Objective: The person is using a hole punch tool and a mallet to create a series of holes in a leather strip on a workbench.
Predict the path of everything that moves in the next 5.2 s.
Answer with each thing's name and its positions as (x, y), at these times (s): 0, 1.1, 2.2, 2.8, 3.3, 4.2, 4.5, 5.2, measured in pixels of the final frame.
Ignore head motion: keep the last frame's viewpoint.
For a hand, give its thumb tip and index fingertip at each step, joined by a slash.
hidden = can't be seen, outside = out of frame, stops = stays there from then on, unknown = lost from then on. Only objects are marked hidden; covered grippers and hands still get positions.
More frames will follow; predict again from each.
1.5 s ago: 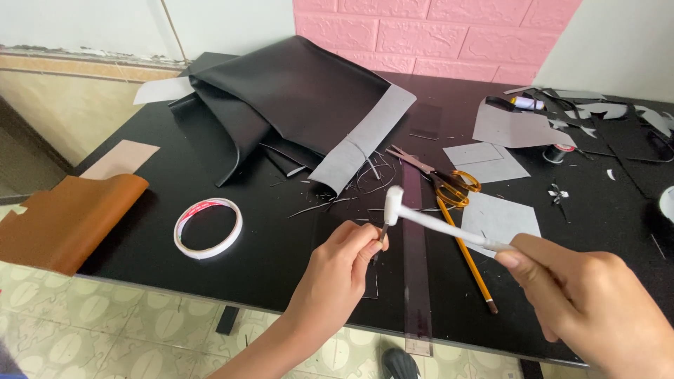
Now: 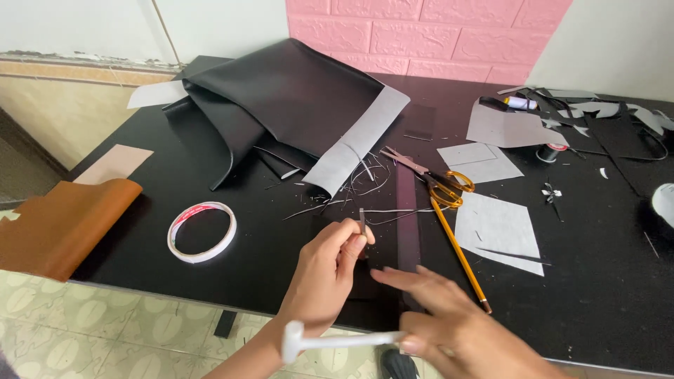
white mallet: (332, 341) (329, 339) (330, 341) (329, 341) (329, 342) (411, 212) (436, 192) (433, 193)
right hand: (403, 340)/(421, 355) (380, 353)/(399, 354) (382, 350)/(398, 353) (383, 351)/(399, 351) (383, 352)/(399, 353) (468, 254)/(422, 258) (515, 236)/(480, 276) (516, 233)/(504, 288)

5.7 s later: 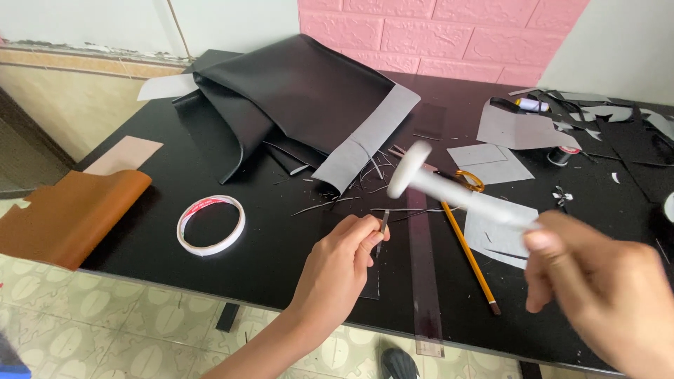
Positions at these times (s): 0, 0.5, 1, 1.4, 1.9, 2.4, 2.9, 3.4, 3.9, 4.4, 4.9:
white mallet: (448, 193) (453, 186) (434, 208) (468, 165) (462, 176) (438, 200) (455, 185) (478, 181) (509, 153) (493, 165) (507, 156)
right hand: (536, 235)/(536, 297) (537, 231)/(543, 300) (514, 251)/(530, 292) (549, 227)/(557, 293) (537, 231)/(554, 290) (522, 251)/(538, 297) (532, 240)/(540, 286) (543, 235)/(543, 286) (586, 219)/(574, 285) (562, 230)/(562, 302) (572, 221)/(569, 294)

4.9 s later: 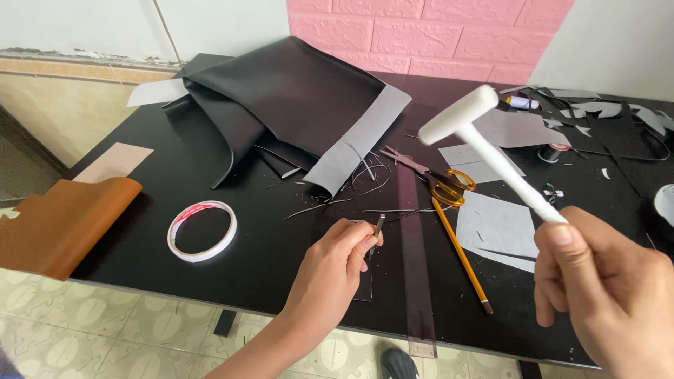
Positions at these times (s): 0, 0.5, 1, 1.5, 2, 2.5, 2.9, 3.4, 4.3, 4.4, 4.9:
white mallet: (492, 156) (506, 150) (463, 174) (459, 185) (343, 333) (320, 343) (315, 338) (321, 338) (323, 340) stops
metal hole punch tool: (377, 232) (377, 231) (378, 231) (377, 231) (372, 230) (370, 230) (352, 219) (360, 224) stops
left hand: (368, 240)/(378, 249) (367, 239)/(378, 249) (370, 241)/(380, 246) (369, 241)/(379, 245) (362, 240)/(377, 250) (369, 238)/(379, 244) (354, 223)/(363, 230) (361, 229)/(371, 233) stops
right hand: (556, 219)/(555, 292) (567, 220)/(556, 295) (543, 231)/(552, 302) (545, 243)/(551, 326) (401, 337)/(408, 335) (367, 336)/(392, 345) (367, 336)/(391, 344) (368, 345)/(395, 351) (366, 360)/(400, 353) (365, 360)/(399, 353) (367, 360)/(393, 351)

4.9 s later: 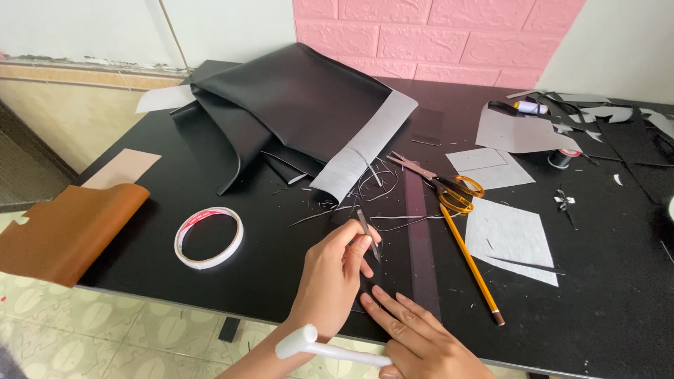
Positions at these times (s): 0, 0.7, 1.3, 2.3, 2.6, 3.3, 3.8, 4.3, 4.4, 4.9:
white mallet: (334, 352) (333, 347) (466, 202) (433, 234) (498, 180) (454, 198) (439, 218) (433, 227) (451, 212) (444, 213)
metal hole punch tool: (369, 235) (376, 235) (383, 230) (384, 239) (387, 233) stops
right hand: (374, 373)/(400, 363) (372, 371)/(402, 363) (526, 262)/(528, 321) (499, 281)/(520, 304) (538, 259)/(541, 297) (531, 254)/(541, 312) (510, 268)/(536, 309) (506, 280)/(533, 312) (528, 269)/(540, 328) (521, 265)/(538, 312)

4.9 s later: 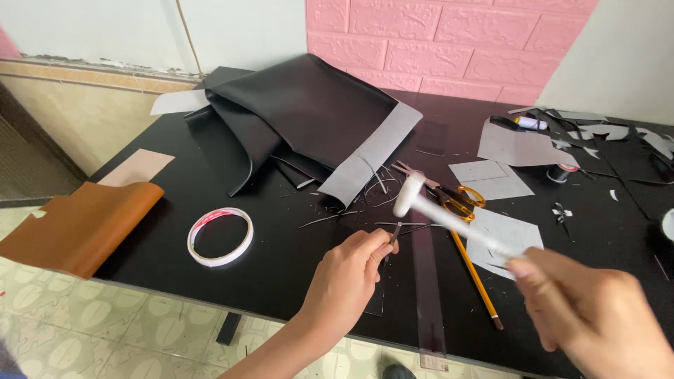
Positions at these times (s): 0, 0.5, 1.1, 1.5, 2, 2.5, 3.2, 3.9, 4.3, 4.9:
white mallet: (448, 219) (495, 168) (488, 175) (448, 222) (451, 222) (494, 187) (441, 237) (446, 228) (444, 234) (416, 307)
metal hole punch tool: (395, 237) (394, 238) (394, 238) (394, 237) (395, 237) (394, 239) (391, 244) (395, 238) (392, 244) (380, 228)
right hand: (520, 270)/(535, 316) (570, 233)/(572, 311) (559, 241)/(566, 323) (526, 261)/(548, 323) (527, 263)/(548, 322) (566, 247)/(564, 324) (520, 273)/(541, 318) (523, 273)/(550, 318) (531, 274)/(542, 319) (470, 336)/(451, 348)

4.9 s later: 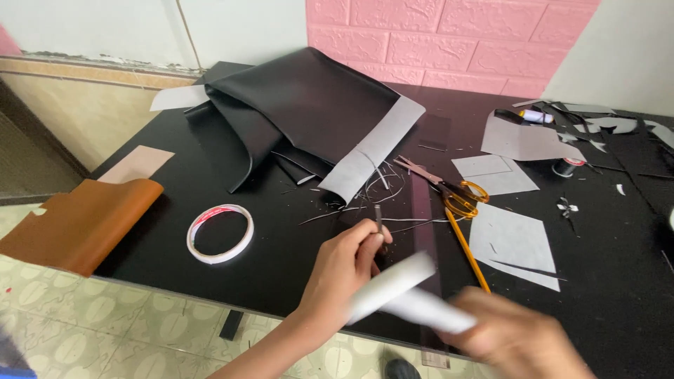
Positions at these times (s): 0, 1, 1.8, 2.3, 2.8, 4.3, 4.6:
white mallet: (416, 303) (334, 369) (336, 367) (336, 367) (337, 366) (346, 343) (350, 346)
metal hole punch tool: (379, 224) (366, 223) (369, 220) (333, 194) (363, 215) (356, 206) (365, 214)
left hand: (378, 236)/(385, 251) (366, 225)/(378, 234) (372, 223)/(377, 226) (334, 195)/(341, 197) (362, 213)/(369, 218) (358, 206)/(365, 211) (366, 216)/(370, 224)
right hand: (471, 333)/(452, 344) (375, 368)/(414, 366) (374, 376)/(416, 371) (376, 368)/(415, 369) (376, 368)/(420, 367) (390, 358)/(411, 369) (396, 363)/(415, 374)

